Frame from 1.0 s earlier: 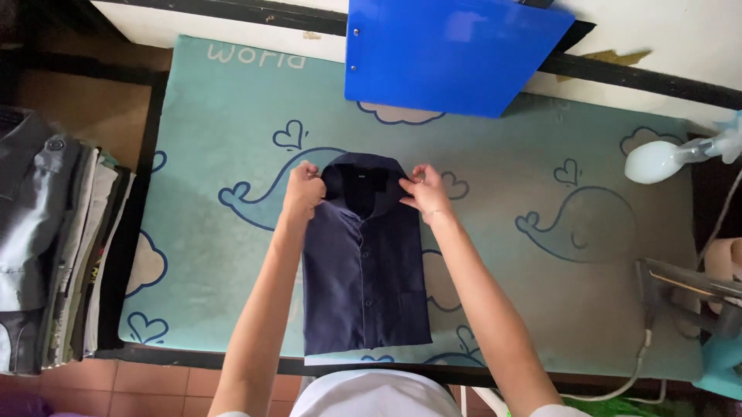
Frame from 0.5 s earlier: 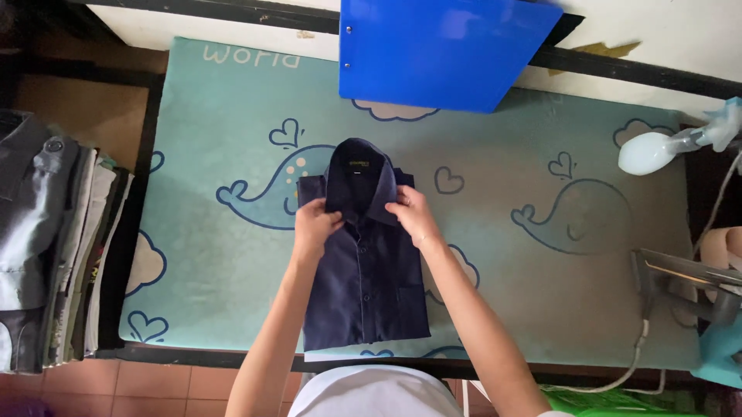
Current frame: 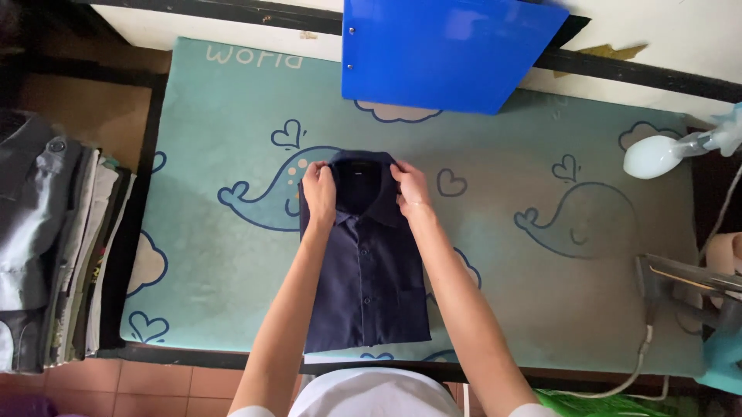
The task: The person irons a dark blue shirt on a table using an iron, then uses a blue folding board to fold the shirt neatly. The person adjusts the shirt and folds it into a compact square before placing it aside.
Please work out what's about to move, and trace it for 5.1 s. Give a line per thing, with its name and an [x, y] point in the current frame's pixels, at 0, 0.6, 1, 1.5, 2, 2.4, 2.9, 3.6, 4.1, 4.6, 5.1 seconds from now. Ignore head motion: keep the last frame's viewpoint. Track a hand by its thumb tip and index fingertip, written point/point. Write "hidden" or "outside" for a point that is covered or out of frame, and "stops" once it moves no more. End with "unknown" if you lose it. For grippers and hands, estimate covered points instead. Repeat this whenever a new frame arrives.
folded dark blue shirt: [365, 255] [362, 262] [363, 256] [366, 259] [366, 256] [367, 254] [364, 259] [361, 259] [303, 282] [269, 278] outside
left hand: [325, 172]/[332, 166] [322, 188]/[326, 186] [318, 200]/[311, 184] [323, 185]/[323, 184] [324, 177]/[324, 178] [328, 168]/[314, 160] [354, 230]/[326, 206] [315, 344]/[308, 357] [261, 335]/[254, 341] [227, 345]/[222, 348] outside
right hand: [388, 162]/[390, 160] [396, 181]/[397, 181] [401, 177]/[408, 170] [388, 174]/[389, 163] [388, 171]/[390, 154] [385, 164]/[399, 142] [370, 230]/[393, 202] [411, 312]/[426, 330] [351, 225]/[379, 193] [317, 214]/[331, 195] outside/[9, 102]

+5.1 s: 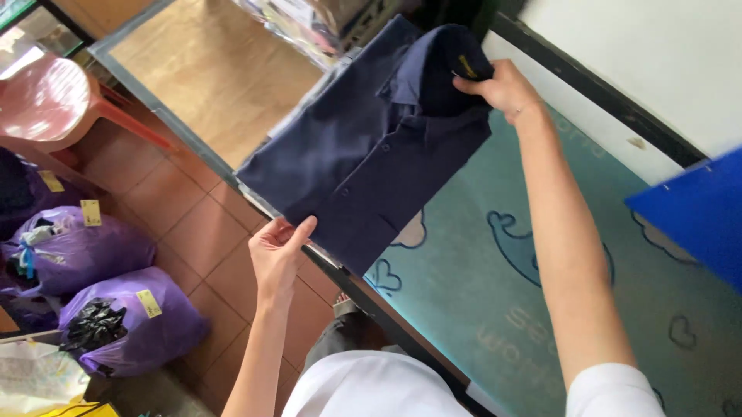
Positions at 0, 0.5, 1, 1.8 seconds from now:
folded dark blue shirt: [371, 156] [341, 152] [346, 146] [354, 148]
left hand: [314, 219]/[306, 227] [291, 212]/[289, 215] [291, 203]/[242, 189] [364, 177]/[345, 145]
right hand: [452, 82]/[462, 82] [401, 92]/[412, 90] [410, 75]/[418, 62] [482, 316]/[502, 301]

